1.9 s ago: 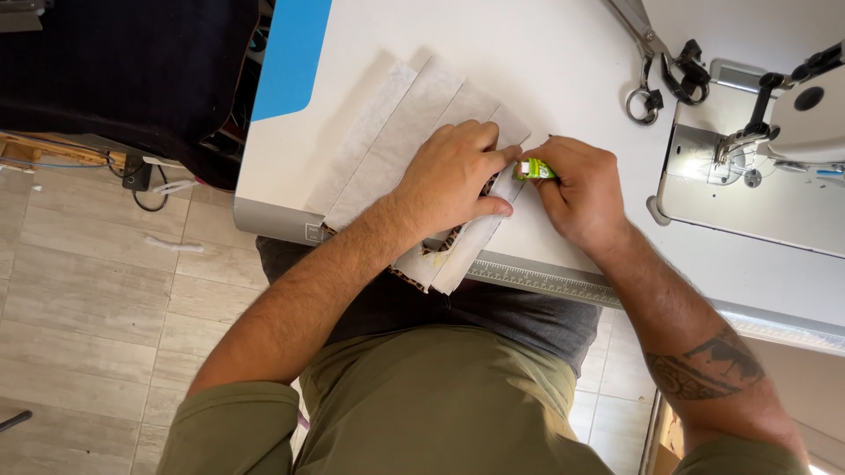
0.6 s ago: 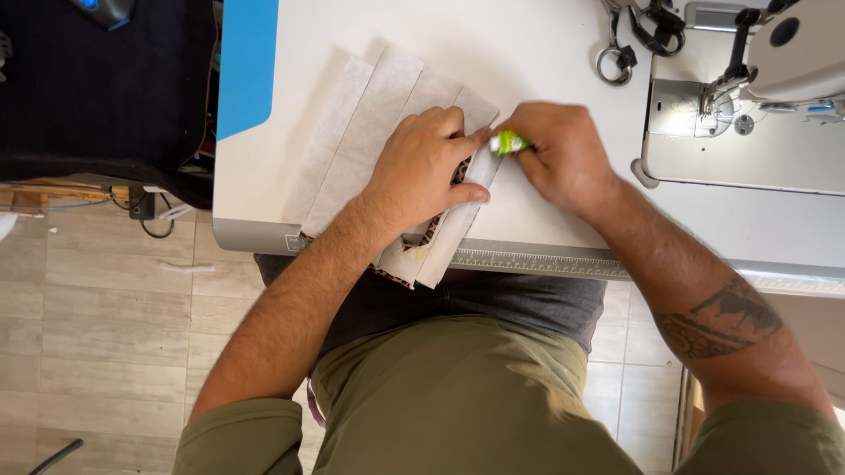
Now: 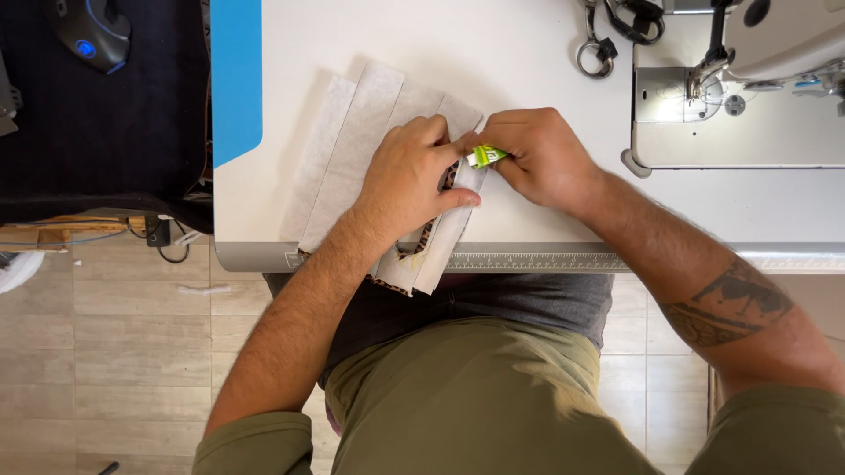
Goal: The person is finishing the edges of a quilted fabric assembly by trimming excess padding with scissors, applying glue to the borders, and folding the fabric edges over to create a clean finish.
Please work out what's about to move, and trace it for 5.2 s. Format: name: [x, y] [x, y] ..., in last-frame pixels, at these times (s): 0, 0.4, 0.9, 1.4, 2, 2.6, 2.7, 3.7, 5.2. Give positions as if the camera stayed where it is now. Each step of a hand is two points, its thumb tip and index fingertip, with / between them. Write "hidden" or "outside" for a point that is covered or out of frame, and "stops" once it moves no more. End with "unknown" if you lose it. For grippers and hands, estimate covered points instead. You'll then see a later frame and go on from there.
green glue tube: [486, 156] [498, 129] [498, 130] [500, 131] [490, 156] [482, 185] [488, 166] [495, 176] [495, 182]
left hand: [478, 205]/[462, 155] [476, 205]/[476, 135] [479, 199]/[475, 137] [480, 199]/[473, 138] [482, 205]/[471, 141] [470, 227]/[462, 169] stops
right hand: [485, 155]/[463, 146] [512, 129]/[490, 128] [494, 125]/[491, 131] [502, 129]/[494, 132] [490, 154]/[484, 157] [486, 179]/[474, 174] [493, 169]/[476, 160] [498, 176]/[479, 165] [496, 180]/[478, 169]

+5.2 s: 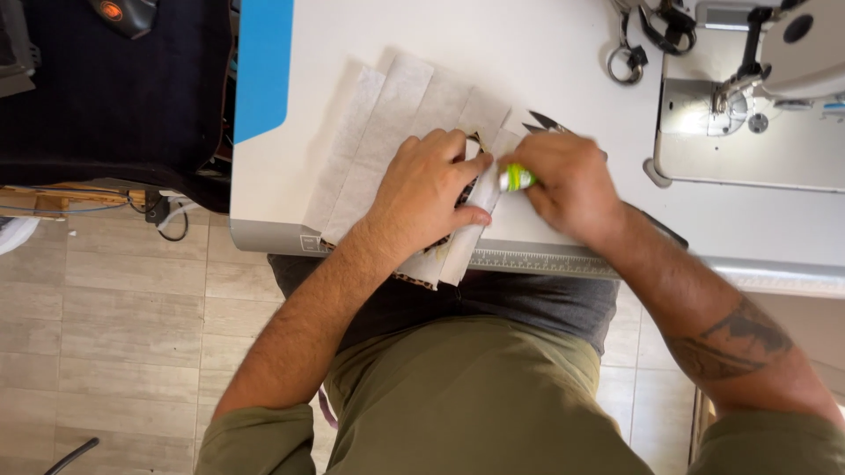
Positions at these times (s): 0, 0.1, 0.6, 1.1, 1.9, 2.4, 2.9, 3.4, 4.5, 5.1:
white quilted fabric panel with leopard trim: [415, 169] [413, 167] [411, 166] [414, 160] [413, 163] [410, 157] [413, 139] [414, 139] [408, 125] [405, 128]
green glue tube: [518, 178] [513, 178] [546, 158] [527, 172] [505, 171] [504, 168] [512, 180] [481, 196] [472, 216] [475, 227]
left hand: [494, 220]/[486, 160] [492, 217]/[486, 160] [496, 200]/[488, 148] [477, 222]/[470, 185] [474, 230]/[468, 182] [468, 228]/[465, 176] [469, 228]/[452, 195] [465, 239]/[454, 196] [460, 226]/[450, 206] [456, 247]/[454, 249]
right hand: [518, 176]/[503, 164] [512, 174]/[500, 164] [534, 147]/[528, 146] [506, 167]/[503, 165] [507, 169]/[497, 160] [501, 168]/[492, 158] [491, 175]/[489, 178] [480, 193]/[471, 184] [470, 206]/[464, 207] [474, 217]/[464, 218]

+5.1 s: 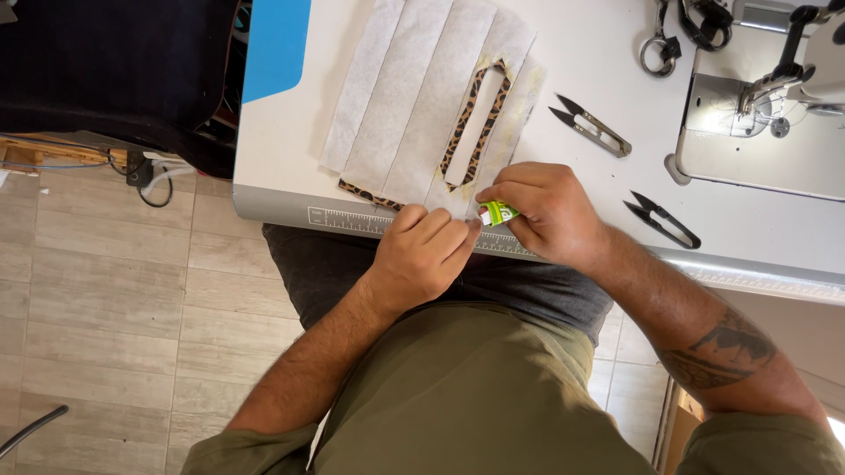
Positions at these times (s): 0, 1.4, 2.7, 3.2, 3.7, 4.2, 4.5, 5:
green glue tube: [496, 212] [509, 181] [501, 194] [520, 144] [503, 207] [493, 217] [503, 206] [543, 147]
left hand: [477, 231]/[474, 234] [464, 227]/[473, 218] stops
right hand: [496, 201]/[486, 203] [506, 175]/[495, 171] [509, 188]/[490, 182] [520, 139]/[507, 136] [504, 192]/[491, 193] [489, 206]/[482, 204] [503, 194]/[491, 194] [531, 140]/[522, 143]

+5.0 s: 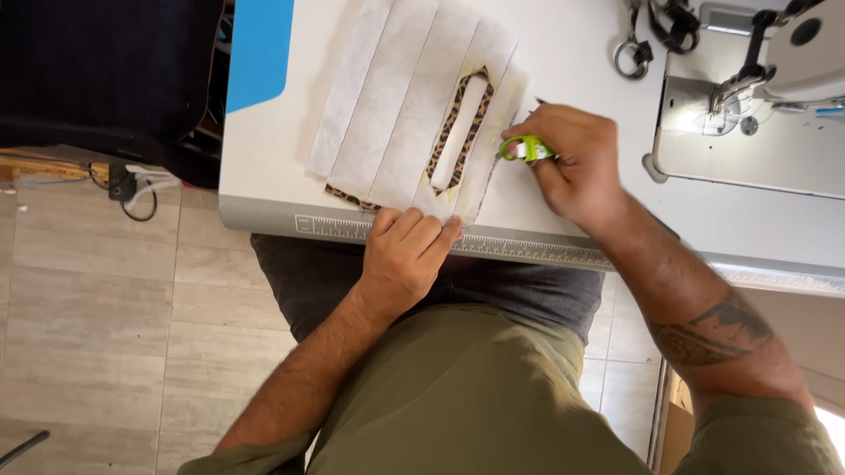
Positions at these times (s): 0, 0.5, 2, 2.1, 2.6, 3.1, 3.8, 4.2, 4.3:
white quilted fabric panel with leopard trim: [417, 110] [417, 110] [441, 111] [441, 111] [431, 115] [402, 103] [405, 123] [412, 132] [412, 132]
green glue tube: [526, 149] [528, 135] [540, 245] [545, 251] [635, 114] stops
yellow glue tube cap: hidden hidden [517, 246] [534, 217] [598, 106] [608, 95] stops
left hand: [451, 231]/[460, 222] [450, 234]/[458, 226] [523, 254]/[543, 209] [526, 255]/[549, 219] [422, 174]/[402, 177] [294, 154]/[284, 183] [324, 169]/[319, 154] [355, 235]/[343, 225] [365, 236]/[349, 225]
right hand: [514, 143]/[505, 146] [515, 129]/[505, 130] [526, 244]/[531, 232] [528, 246]/[536, 238] [628, 118]/[650, 96] [635, 155]/[635, 170] [503, 194]/[514, 141] [504, 213]/[508, 202] [500, 212]/[506, 202]

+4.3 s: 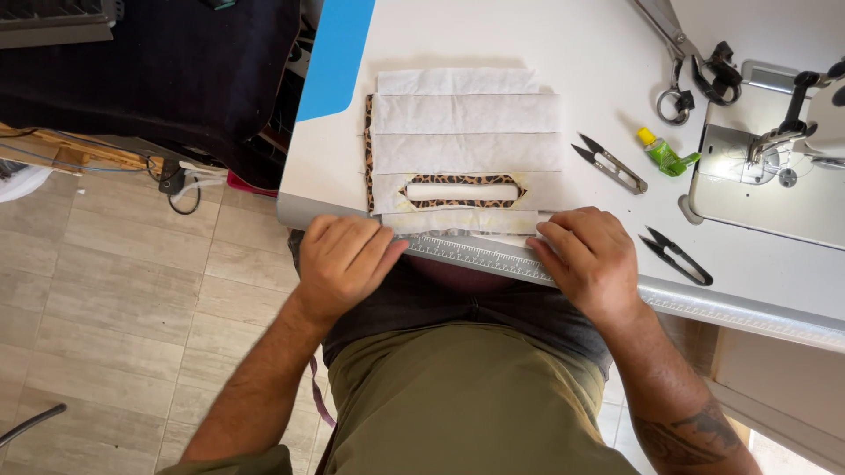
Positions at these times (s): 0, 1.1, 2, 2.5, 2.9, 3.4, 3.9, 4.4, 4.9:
white quilted fabric panel with leopard trim: [462, 150] [461, 153] [461, 168] [468, 165] [480, 139] stops
left hand: [406, 241]/[393, 229] [384, 223]/[384, 223] [392, 236]/[378, 244] [398, 233]/[379, 240] [376, 205]/[365, 212] [413, 233]/[426, 235] [420, 237]/[428, 223] [470, 255]/[474, 227] [399, 265]/[398, 254]
right hand: [533, 234]/[540, 224] [538, 223]/[534, 230] [534, 231]/[544, 241] [538, 230]/[549, 234] [599, 195]/[590, 198] [522, 252]/[519, 233] [485, 251]/[482, 222] [482, 256]/[485, 221] [571, 274]/[582, 272]

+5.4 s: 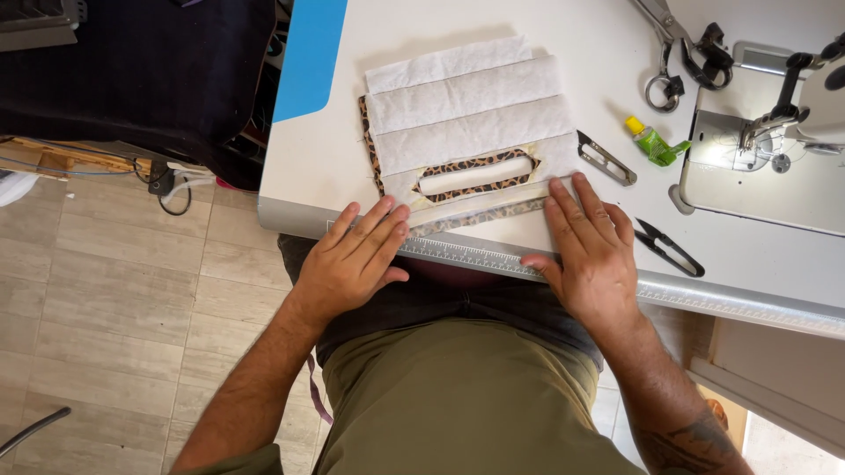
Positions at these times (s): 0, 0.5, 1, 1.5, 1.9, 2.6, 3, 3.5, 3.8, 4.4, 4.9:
white quilted fabric panel with leopard trim: [471, 135] [477, 133] [462, 134] [468, 135] [468, 135] [472, 125] [453, 153] [443, 155] stops
green glue tube: [656, 146] [656, 146] [678, 164] [525, 309] [527, 297] [626, 180] [633, 168] [569, 170] [559, 170] [561, 169] [564, 165]
yellow glue tube cap: [634, 125] [634, 125] [664, 133] [575, 225] [495, 309] hidden hidden hidden hidden hidden hidden
left hand: [416, 272]/[407, 223] [402, 257]/[393, 213] [448, 275]/[423, 221] [490, 315]/[501, 314] [517, 333]/[503, 291] [547, 143]/[555, 144] [524, 177]/[535, 160] [520, 200]/[527, 163] [519, 203]/[526, 162] stops
right hand: [515, 263]/[548, 200] [654, 161]/[667, 146] [652, 157]/[669, 139] [489, 328]/[500, 301] [520, 299]/[503, 282] [618, 167]/[612, 167] [620, 159]/[614, 153] [552, 163]/[553, 157] [548, 159]/[549, 155] [556, 159]/[553, 156] [559, 153]/[552, 149]

